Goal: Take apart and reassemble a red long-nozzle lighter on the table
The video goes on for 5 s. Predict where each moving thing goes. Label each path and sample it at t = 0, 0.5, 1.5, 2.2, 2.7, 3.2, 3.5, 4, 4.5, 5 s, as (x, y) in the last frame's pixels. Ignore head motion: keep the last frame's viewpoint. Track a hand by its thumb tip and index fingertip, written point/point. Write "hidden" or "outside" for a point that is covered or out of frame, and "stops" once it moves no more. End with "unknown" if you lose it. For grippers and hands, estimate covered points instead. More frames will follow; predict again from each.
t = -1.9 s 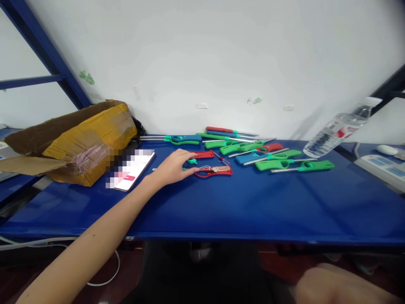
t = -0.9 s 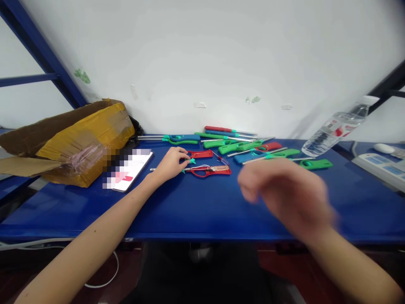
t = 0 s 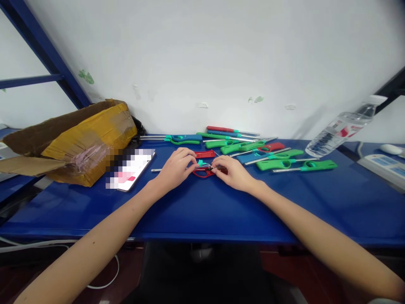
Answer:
small green lighter trigger: (200, 163) (203, 168) (206, 170) (204, 171) (205, 171) (204, 170) (200, 171) (195, 159) (192, 162) hidden
left hand: (198, 164)/(196, 167) (199, 171)/(197, 172) (202, 171)/(201, 174) (201, 173)/(198, 175) (203, 173)/(200, 176) (202, 171)/(200, 173) (196, 170)/(195, 172) (194, 160)/(191, 162) (192, 161)/(189, 162) (208, 174)/(207, 173)

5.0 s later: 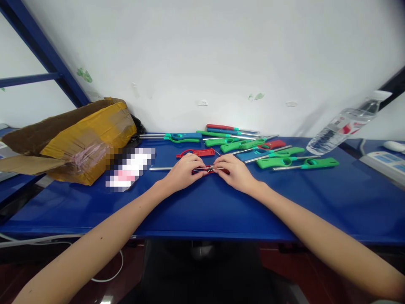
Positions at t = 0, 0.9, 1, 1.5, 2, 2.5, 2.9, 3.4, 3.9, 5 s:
left hand: (208, 172)/(207, 171) (206, 172)/(207, 171) (207, 172)/(208, 170) (205, 171)/(210, 170) (206, 170)/(210, 169) (205, 169)/(210, 168) (202, 170)/(209, 165) (200, 170)/(205, 171) (200, 172)/(204, 171) (182, 153)/(182, 150)

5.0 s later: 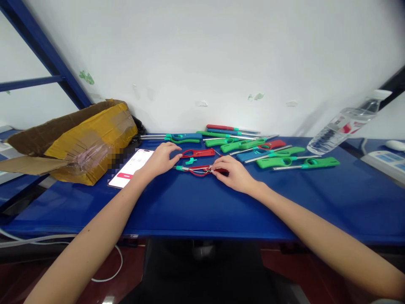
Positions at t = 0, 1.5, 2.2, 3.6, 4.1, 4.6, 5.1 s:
small green lighter trigger: (190, 161) (204, 163) (201, 170) stops
left hand: (183, 154)/(183, 150) (199, 166)/(200, 167) (197, 172)/(197, 176) (201, 173)/(201, 175) (200, 173)/(200, 175) (202, 173)/(201, 175) (199, 170)/(199, 172)

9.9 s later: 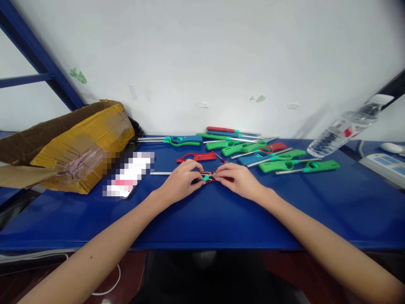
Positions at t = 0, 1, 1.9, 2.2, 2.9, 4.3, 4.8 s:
left hand: (204, 181)/(203, 182) (196, 177)/(203, 176) (200, 179)/(203, 179) (205, 181)/(201, 180) (203, 180)/(207, 175) (205, 177)/(210, 172) (206, 175)/(208, 171)
right hand: (218, 178)/(213, 180) (218, 176)/(213, 179) (220, 175)/(216, 177) (219, 175)/(215, 177) (219, 178)/(214, 173) (214, 177)/(210, 173) (212, 171)/(208, 170)

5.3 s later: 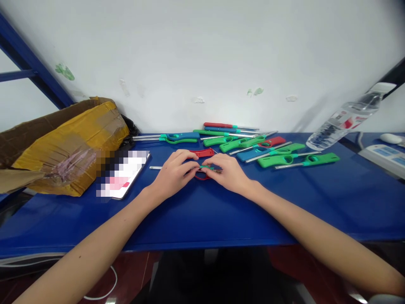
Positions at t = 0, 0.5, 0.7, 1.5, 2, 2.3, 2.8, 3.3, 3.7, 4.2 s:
small green lighter trigger: (204, 167) (209, 160) (209, 164) (205, 173) stops
left hand: (197, 168)/(199, 169) (196, 171)/(198, 165) (195, 170)/(198, 169) (197, 169)/(198, 171) (195, 169)/(200, 167) (193, 171)/(199, 167) (201, 175)/(204, 173) (197, 174)/(198, 173) stops
right hand: (204, 169)/(202, 167) (210, 167)/(207, 161) (209, 169)/(207, 163) (203, 177)/(202, 172) (204, 176)/(203, 171) (205, 177)/(200, 170) (213, 178)/(206, 178) (210, 180)/(206, 176) (204, 178)/(201, 176) (204, 178)/(202, 175)

